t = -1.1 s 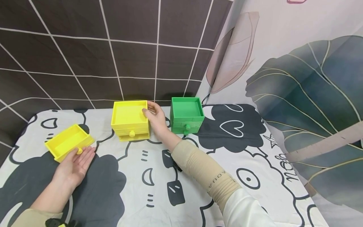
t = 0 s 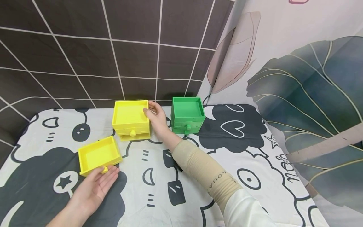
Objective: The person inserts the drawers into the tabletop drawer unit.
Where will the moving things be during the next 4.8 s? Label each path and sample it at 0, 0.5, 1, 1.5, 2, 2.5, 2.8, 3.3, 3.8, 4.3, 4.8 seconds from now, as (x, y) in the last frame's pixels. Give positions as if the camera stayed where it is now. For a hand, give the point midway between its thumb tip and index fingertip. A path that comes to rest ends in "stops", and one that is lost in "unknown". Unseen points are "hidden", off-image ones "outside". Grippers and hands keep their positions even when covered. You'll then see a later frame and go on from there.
small yellow plastic drawer: (100, 155) (120, 157) (130, 152) (132, 148) (133, 146) (133, 144) (133, 142) (134, 139) (134, 137) stops
left hand: (109, 166) (126, 169) (136, 165) (138, 160) (139, 157) (139, 154) (139, 150) (140, 143) (139, 139) (139, 136) (140, 136)

